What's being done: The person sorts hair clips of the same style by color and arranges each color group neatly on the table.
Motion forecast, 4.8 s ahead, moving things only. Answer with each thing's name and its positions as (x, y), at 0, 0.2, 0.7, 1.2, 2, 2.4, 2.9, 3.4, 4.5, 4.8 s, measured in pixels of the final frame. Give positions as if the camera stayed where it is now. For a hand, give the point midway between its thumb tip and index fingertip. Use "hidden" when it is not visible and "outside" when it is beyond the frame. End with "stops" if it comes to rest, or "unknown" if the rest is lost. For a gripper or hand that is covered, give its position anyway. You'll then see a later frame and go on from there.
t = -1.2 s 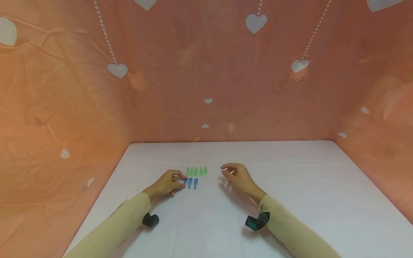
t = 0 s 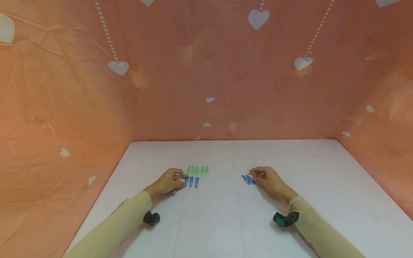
blue snap hair clip: (251, 179) (250, 178) (249, 177) (247, 171) (237, 173) (234, 175) (224, 180) (215, 182) (202, 182) (202, 182)
right hand: (249, 176) (248, 177) (247, 175) (244, 170) (234, 172) (231, 173) (220, 179) (212, 181) (200, 180) (199, 180)

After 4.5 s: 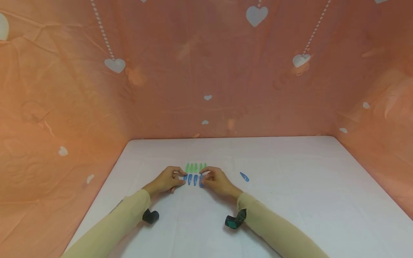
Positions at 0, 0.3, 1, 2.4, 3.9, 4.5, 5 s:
right hand: (199, 178) (198, 178) (197, 180) (205, 179) (240, 171) (238, 171) (236, 170)

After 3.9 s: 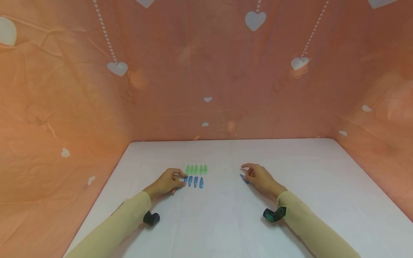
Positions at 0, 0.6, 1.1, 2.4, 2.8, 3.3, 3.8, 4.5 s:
blue snap hair clip: (245, 178) (241, 175) (242, 175) (228, 177) (223, 179) (219, 179) (218, 179) (212, 182)
right hand: (240, 173) (237, 172) (236, 172) (223, 176) (218, 178) (214, 178) (214, 177) (207, 182)

